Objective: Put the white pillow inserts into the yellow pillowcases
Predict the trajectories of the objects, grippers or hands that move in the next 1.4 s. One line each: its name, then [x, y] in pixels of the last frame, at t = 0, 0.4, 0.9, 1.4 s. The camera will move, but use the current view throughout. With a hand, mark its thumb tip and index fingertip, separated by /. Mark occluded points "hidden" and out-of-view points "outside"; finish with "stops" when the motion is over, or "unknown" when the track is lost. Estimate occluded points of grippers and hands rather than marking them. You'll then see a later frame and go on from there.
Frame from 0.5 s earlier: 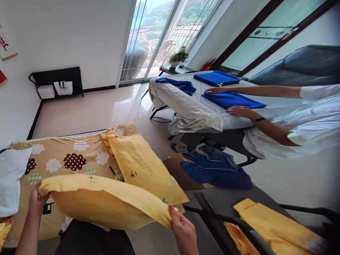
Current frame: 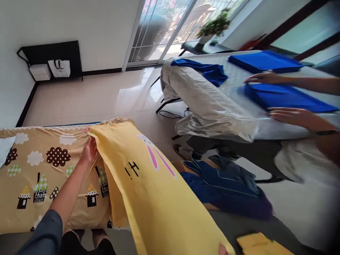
stuffed yellow pillow with rabbit print: [158, 195] [145, 171] [143, 166] [144, 166]
left hand: [90, 139]/[95, 138] [113, 176]/[111, 173] [102, 159]/[101, 159] unknown

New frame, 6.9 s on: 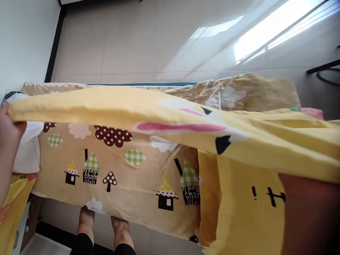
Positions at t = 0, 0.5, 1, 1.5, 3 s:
yellow zippered pillowcase: [159, 117] [120, 146] [115, 157] [115, 154] [115, 154]
left hand: [10, 101]/[15, 98] [54, 160]/[52, 161] [57, 178]/[52, 179] [80, 153]/[79, 146] [82, 168]/[78, 160]
right hand: [254, 156]/[229, 163] [178, 188]/[181, 190] unknown

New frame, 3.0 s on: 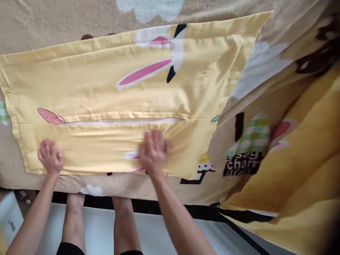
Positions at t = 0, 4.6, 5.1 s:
yellow zippered pillowcase: [122, 110] [122, 110] [90, 113]
left hand: [61, 151]/[53, 141] [82, 155]/[89, 144] unknown

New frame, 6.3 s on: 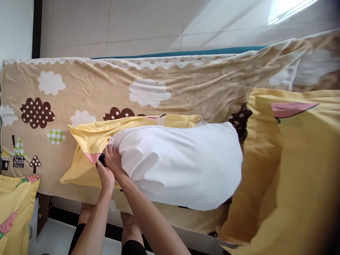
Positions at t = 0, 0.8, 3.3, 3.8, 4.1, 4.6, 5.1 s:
yellow zippered pillowcase: [93, 145] [110, 135] [109, 137] [106, 134] [112, 135] [119, 129] [159, 146]
white pillow insert: [175, 165] [178, 174] hidden [163, 166] [167, 164] [149, 178] [161, 202]
left hand: [105, 164]/[98, 154] [102, 149]/[103, 147] [106, 181]/[97, 173] [109, 181]/[99, 168] [102, 165]/[100, 159] [114, 135]/[115, 131] [159, 188]/[167, 159]
right hand: [105, 153]/[104, 150] [117, 167]/[110, 152] unknown

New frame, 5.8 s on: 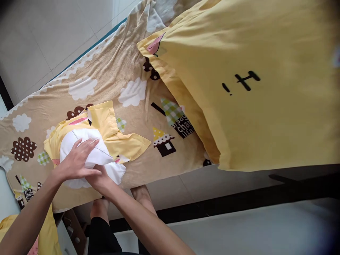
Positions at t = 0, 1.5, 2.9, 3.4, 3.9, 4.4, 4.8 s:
yellow zippered pillowcase: [98, 129] [83, 141] outside [29, 227] [38, 226] outside hidden
white pillow insert: [90, 157] [69, 183] outside outside outside outside hidden
left hand: [96, 164]/[98, 140] [62, 190]/[65, 195] unknown

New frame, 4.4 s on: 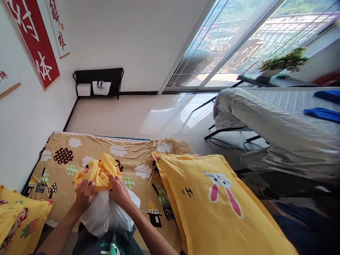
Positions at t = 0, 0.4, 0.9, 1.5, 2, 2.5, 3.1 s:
yellow zippered pillowcase: [100, 174] [103, 156] [107, 177] [101, 171] [88, 169] [69, 146] [72, 168]
white pillow insert: [106, 211] [112, 208] [115, 229] [109, 212] [109, 183] [99, 162] [90, 207]
left hand: [91, 188]/[95, 185] [93, 173]/[97, 171] [95, 199]/[98, 200] [91, 191]/[92, 191] [99, 188]/[102, 186] [78, 166]/[74, 173] [75, 176]/[76, 172]
right hand: [114, 190]/[107, 177] [116, 183]/[104, 162] [119, 209]/[116, 198] [117, 192]/[113, 189] [93, 194]/[88, 187] [91, 183]/[85, 175] [100, 180]/[101, 185]

